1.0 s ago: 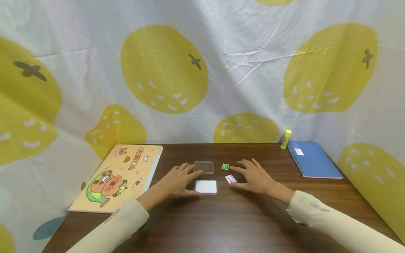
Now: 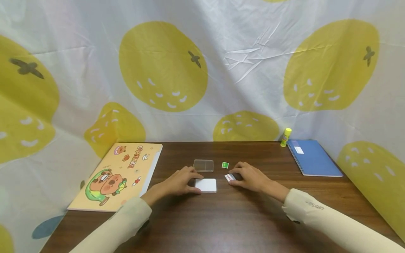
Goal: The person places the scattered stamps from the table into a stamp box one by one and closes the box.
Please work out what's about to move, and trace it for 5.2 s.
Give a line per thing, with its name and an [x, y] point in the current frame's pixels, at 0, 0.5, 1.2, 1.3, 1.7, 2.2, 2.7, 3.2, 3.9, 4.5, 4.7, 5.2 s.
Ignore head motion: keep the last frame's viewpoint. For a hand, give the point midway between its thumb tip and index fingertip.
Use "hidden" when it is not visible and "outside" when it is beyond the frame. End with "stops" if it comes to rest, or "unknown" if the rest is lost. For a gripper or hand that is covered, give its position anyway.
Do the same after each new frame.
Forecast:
white stamp with red print: [230, 178] [230, 178] [231, 179] [231, 179] [231, 179] [232, 179] [232, 179] [232, 179] [231, 180] [226, 177] [221, 177] [211, 182]
right hand: [231, 175] [231, 174] [231, 175] [231, 175] [232, 175] [231, 175] [231, 176] [232, 176] [231, 174] [226, 171] [222, 170] [213, 174]

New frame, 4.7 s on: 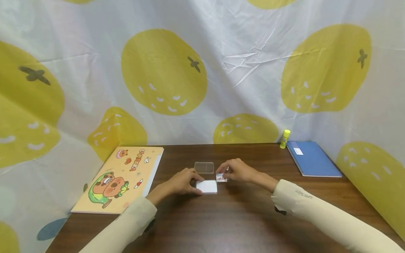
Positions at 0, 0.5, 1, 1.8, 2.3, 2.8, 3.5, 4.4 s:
white stamp with red print: [221, 178] [212, 183] [206, 184] [203, 184] stops
right hand: [222, 172] [213, 175] [208, 179] [209, 179] [212, 181] [210, 181] stops

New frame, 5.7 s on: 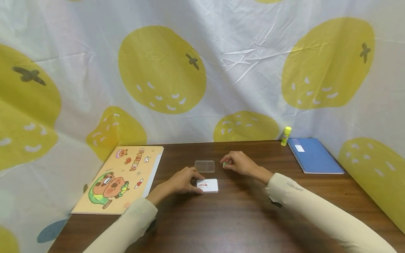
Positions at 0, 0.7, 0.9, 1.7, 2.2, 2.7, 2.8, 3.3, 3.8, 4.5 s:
small green stamp: [225, 165] [225, 166] [225, 167] [226, 171] [226, 172] stops
right hand: [224, 162] [225, 163] [226, 164] [227, 169] stops

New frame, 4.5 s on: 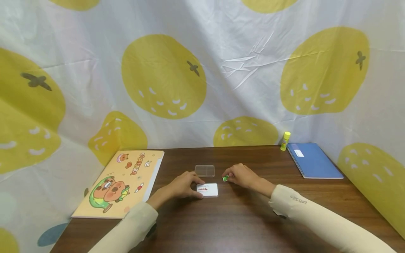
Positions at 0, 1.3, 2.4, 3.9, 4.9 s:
small green stamp: [225, 179] [222, 178] [214, 185] [214, 189] [214, 189]
left hand: [206, 186] [206, 186] [206, 186] [207, 186] [197, 173]
right hand: [227, 174] [224, 173] [215, 180] [216, 184] [221, 173]

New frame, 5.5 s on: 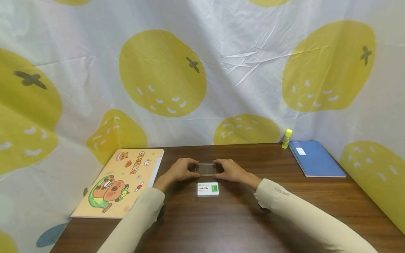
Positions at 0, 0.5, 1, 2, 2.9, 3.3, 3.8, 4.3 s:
clear plastic box lid: [206, 169] [205, 170] [205, 170] [208, 181] [208, 188] stops
left hand: [202, 167] [203, 168] [203, 169] [204, 180] [204, 187] stops
right hand: [215, 166] [213, 168] [213, 167] [216, 178] [216, 185] stops

